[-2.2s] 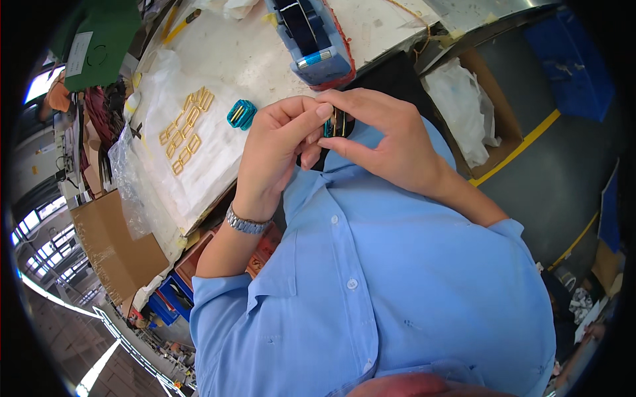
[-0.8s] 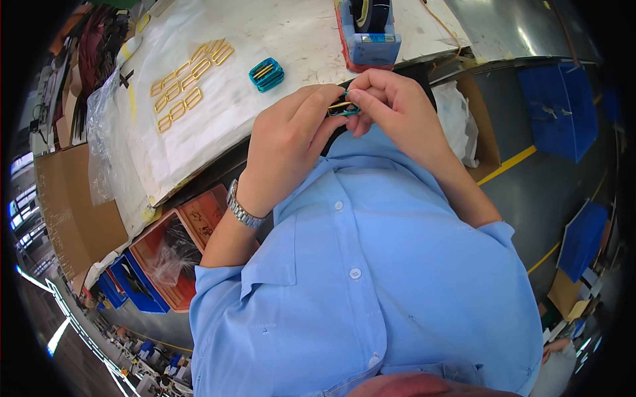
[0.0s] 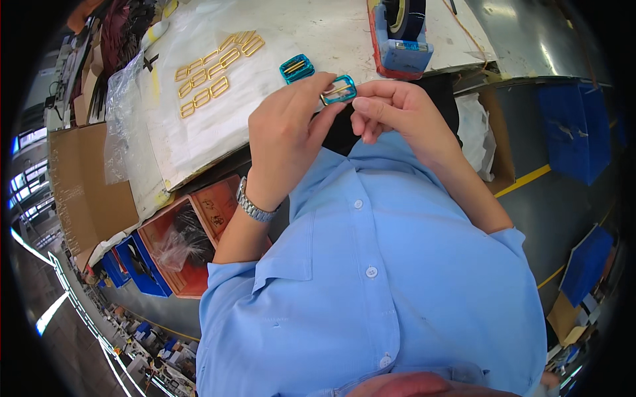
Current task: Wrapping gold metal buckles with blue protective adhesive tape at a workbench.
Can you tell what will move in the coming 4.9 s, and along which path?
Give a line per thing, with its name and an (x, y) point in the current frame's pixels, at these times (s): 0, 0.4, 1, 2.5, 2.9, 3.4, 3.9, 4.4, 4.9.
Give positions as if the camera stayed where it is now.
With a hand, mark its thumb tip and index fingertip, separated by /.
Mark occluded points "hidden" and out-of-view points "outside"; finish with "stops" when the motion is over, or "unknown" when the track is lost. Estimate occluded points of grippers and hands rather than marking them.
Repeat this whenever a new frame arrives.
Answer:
gold buckle wrapped in blue tape: (338, 90) (291, 66) stops
gold metal buckle: (219, 86) (219, 86) (218, 85) outside (399, 102) (397, 114) (396, 111) (393, 109) (390, 108)
strip of blue adhesive tape: (409, 47) (409, 47) (409, 47) (408, 45) (415, 94) (415, 89) (410, 79) (409, 70) (407, 70)
left hand: (336, 106)/(330, 80) (293, 77)/(286, 57) (225, 91)/(221, 89) outside (387, 116)/(385, 101) (389, 131)/(389, 119) (391, 127)/(388, 117) (386, 123)/(386, 115) (381, 121)/(381, 111)
right hand: (358, 101)/(349, 108) (364, 113)/(349, 109) (428, 48)/(424, 45) (408, 50)/(405, 48) (415, 129)/(404, 133) (413, 135)/(394, 122) (403, 146)/(394, 97) (402, 133)/(391, 92) (400, 144)/(397, 86)

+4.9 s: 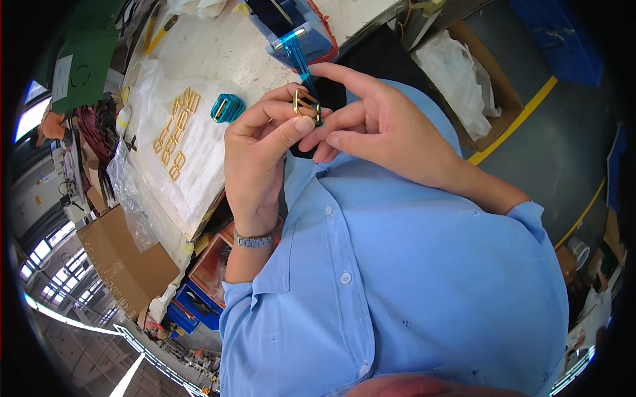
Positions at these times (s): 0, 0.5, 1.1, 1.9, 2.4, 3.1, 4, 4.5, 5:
gold metal buckle: (308, 107) (308, 105) (305, 93) (306, 85) (307, 72) (311, 71) (310, 72) (305, 65) (301, 68)
strip of blue adhesive tape: (299, 64) (299, 62) (297, 57) (294, 52) (296, 48) (296, 46) (296, 44) (294, 47) (292, 48)
left hand: (307, 123)/(304, 114) (306, 121)/(302, 113) (289, 97)/(292, 102) (284, 83)/(295, 89) (287, 71)/(311, 75) (319, 79)/(301, 68) (315, 82)/(314, 78) (294, 60)/(302, 72) (283, 62)/(294, 79)
right hand: (332, 138)/(315, 77) (336, 138)/(324, 57) (309, 120)/(298, 69) (300, 116)/(299, 54) (300, 90)/(304, 62) (308, 54)/(298, 70) (305, 54)/(302, 76) (306, 68)/(293, 78) (296, 86)/(287, 87)

